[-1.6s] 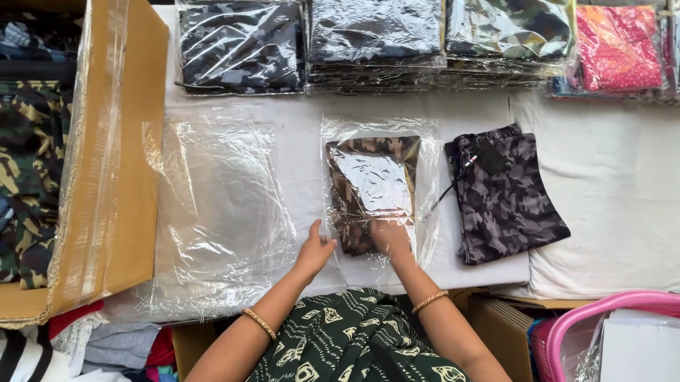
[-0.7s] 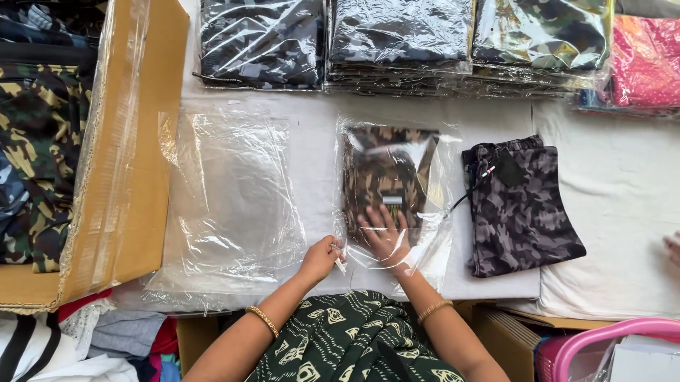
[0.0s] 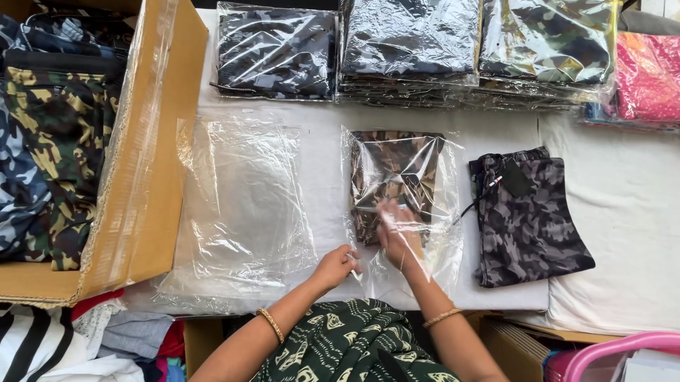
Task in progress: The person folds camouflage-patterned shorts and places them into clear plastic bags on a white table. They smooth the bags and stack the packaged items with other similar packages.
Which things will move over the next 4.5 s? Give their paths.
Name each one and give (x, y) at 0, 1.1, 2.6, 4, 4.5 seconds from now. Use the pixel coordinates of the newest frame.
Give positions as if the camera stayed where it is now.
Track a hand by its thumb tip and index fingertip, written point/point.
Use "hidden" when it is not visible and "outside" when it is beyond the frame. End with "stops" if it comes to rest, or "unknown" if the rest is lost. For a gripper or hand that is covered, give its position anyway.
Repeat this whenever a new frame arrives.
brown camouflage shorts: (395, 186) (381, 181) (375, 186) (395, 196) (395, 196)
clear plastic bag: (402, 204) (392, 200) (382, 204) (388, 208) (396, 192)
left hand: (353, 264)/(357, 257) (352, 250)/(345, 235) (349, 216)/(334, 203) (333, 273)/(354, 260) (349, 266)/(357, 248)
right hand: (377, 235)/(374, 213) (397, 157)/(413, 138) (397, 207)/(399, 201) (460, 276)/(441, 262) (446, 253)/(436, 241)

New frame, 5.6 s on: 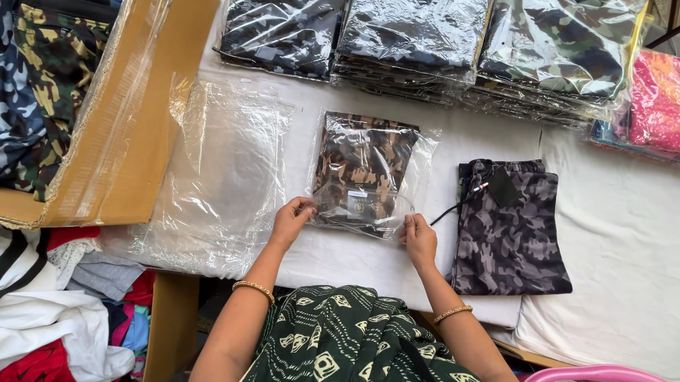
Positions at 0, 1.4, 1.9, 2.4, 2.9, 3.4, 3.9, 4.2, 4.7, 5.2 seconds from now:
brown camouflage shorts: (364, 173) (364, 173) (364, 173) (364, 173) (364, 173) (364, 173) (358, 157) (361, 158) (371, 174) (361, 164)
clear plastic bag: (372, 176) (371, 174) (372, 171) (371, 174) (372, 177) (372, 171) (363, 159) (366, 170) (373, 186) (363, 177)
left hand: (310, 211)/(313, 202) (308, 191)/(307, 193) (351, 205)/(350, 200) (362, 233)/(362, 193) (348, 223)/(359, 206) (339, 211)/(353, 198) (316, 186)/(302, 145) (221, 134)/(203, 115) (351, 219)/(350, 183) (331, 231)/(350, 210)
right hand: (406, 216)/(404, 227) (417, 214)/(416, 212) (415, 197)/(412, 200) (370, 209)/(374, 188) (376, 206)/(381, 184) (371, 210)/(377, 189) (367, 195)/(368, 176) (415, 174)/(415, 164) (409, 188)/(407, 183) (395, 198)/(400, 188)

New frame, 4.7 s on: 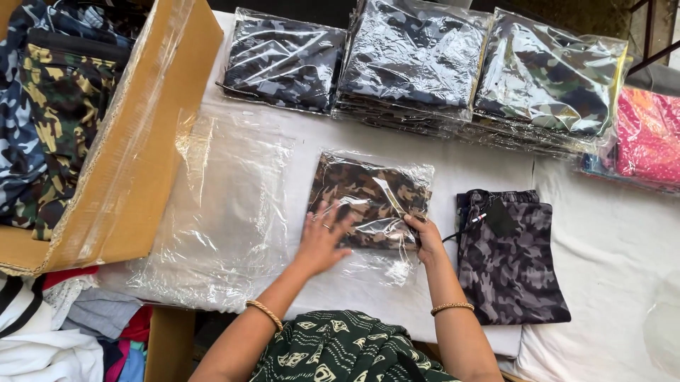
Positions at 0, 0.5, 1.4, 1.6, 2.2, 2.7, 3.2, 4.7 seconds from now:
brown camouflage shorts: (370, 202) (360, 192) (354, 188) (354, 188) (355, 186) (359, 184) (360, 181) (359, 187)
clear plastic bag: (371, 212) (361, 203) (354, 201) (353, 199) (355, 187) (360, 184) (361, 181) (361, 187)
left hand: (351, 247)/(349, 211) (330, 258)/(349, 237) (323, 257)/(342, 240) (323, 256)/(325, 234) (299, 229)/(300, 193) (296, 229)/(305, 207) (307, 203)/(308, 207) (345, 214)/(360, 190)
right hand: (406, 214)/(404, 209) (393, 225)/(397, 214) (392, 238)/(391, 236) (391, 238)/(391, 240) (400, 229)/(400, 223) (412, 228)/(412, 216) (414, 210)/(412, 217) (373, 211)/(380, 190)

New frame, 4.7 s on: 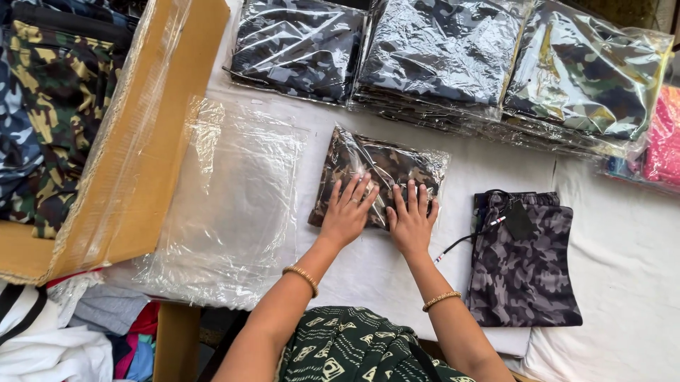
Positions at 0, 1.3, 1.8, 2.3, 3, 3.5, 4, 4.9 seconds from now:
bagged blue camouflage shorts: (297, 51) (297, 51) (301, 43) (272, 45) (397, 207) (389, 201) (387, 203) (283, 95)
left hand: (359, 209)/(376, 185) (303, 140)/(299, 138) (253, 60)/(223, 54) (245, 72)/(240, 53) (349, 215)/(351, 193) (340, 216)/(322, 211) (336, 202)/(319, 193) (231, 125)/(231, 118)
right hand: (389, 207)/(397, 186) (375, 222)/(381, 199) (358, 238)/(354, 216) (353, 244)/(349, 222) (441, 224)/(442, 213) (433, 215)/(447, 203) (433, 212)/(437, 208) (334, 130)/(352, 111)

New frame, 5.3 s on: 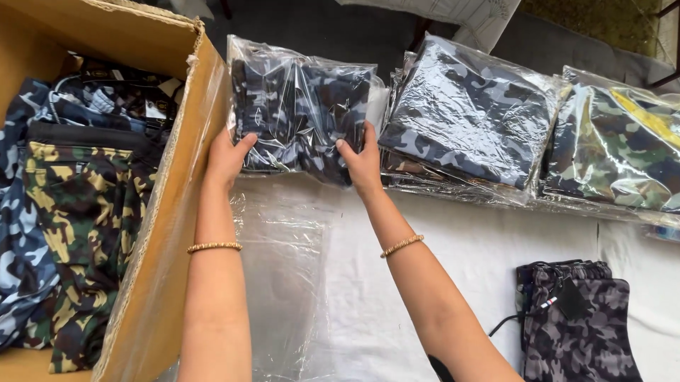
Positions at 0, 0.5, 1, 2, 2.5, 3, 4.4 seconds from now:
bagged blue camouflage shorts: (303, 115) (310, 126) (315, 123) (321, 128) (316, 123) (314, 122) (301, 115)
left hand: (255, 137)/(249, 119) (264, 140)/(234, 123) (319, 158)/(311, 132) (321, 156)/(293, 178) (332, 156)/(290, 171) (308, 153)/(282, 174) (231, 165)/(237, 165)
right hand: (339, 142)/(357, 119) (354, 135)/(382, 119) (335, 163)/(344, 134) (444, 266)/(450, 244) (443, 266)/(446, 246) stops

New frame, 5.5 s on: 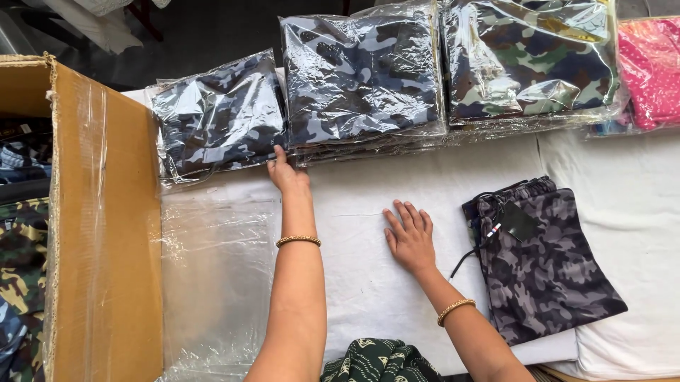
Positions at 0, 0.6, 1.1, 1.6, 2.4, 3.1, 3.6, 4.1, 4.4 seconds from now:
clear plastic bag: hidden hidden hidden hidden hidden (233, 284) (236, 291) (345, 264) (378, 225)
left hand: (276, 145)/(277, 146) (279, 159)/(285, 167) (277, 162)/(280, 175) (224, 156)/(216, 189) (233, 154)/(217, 183) (302, 261)/(281, 240) (245, 268)/(240, 254) (322, 281)/(342, 257) (386, 295)/(396, 278)
right hand: (386, 231)/(385, 210) (387, 231)/(385, 210) (387, 230)/(386, 209) (387, 228)/(387, 207) (389, 228)/(388, 207) (389, 234)/(390, 208) (383, 274)/(385, 253) (411, 256)/(411, 243) (425, 268)/(425, 256)

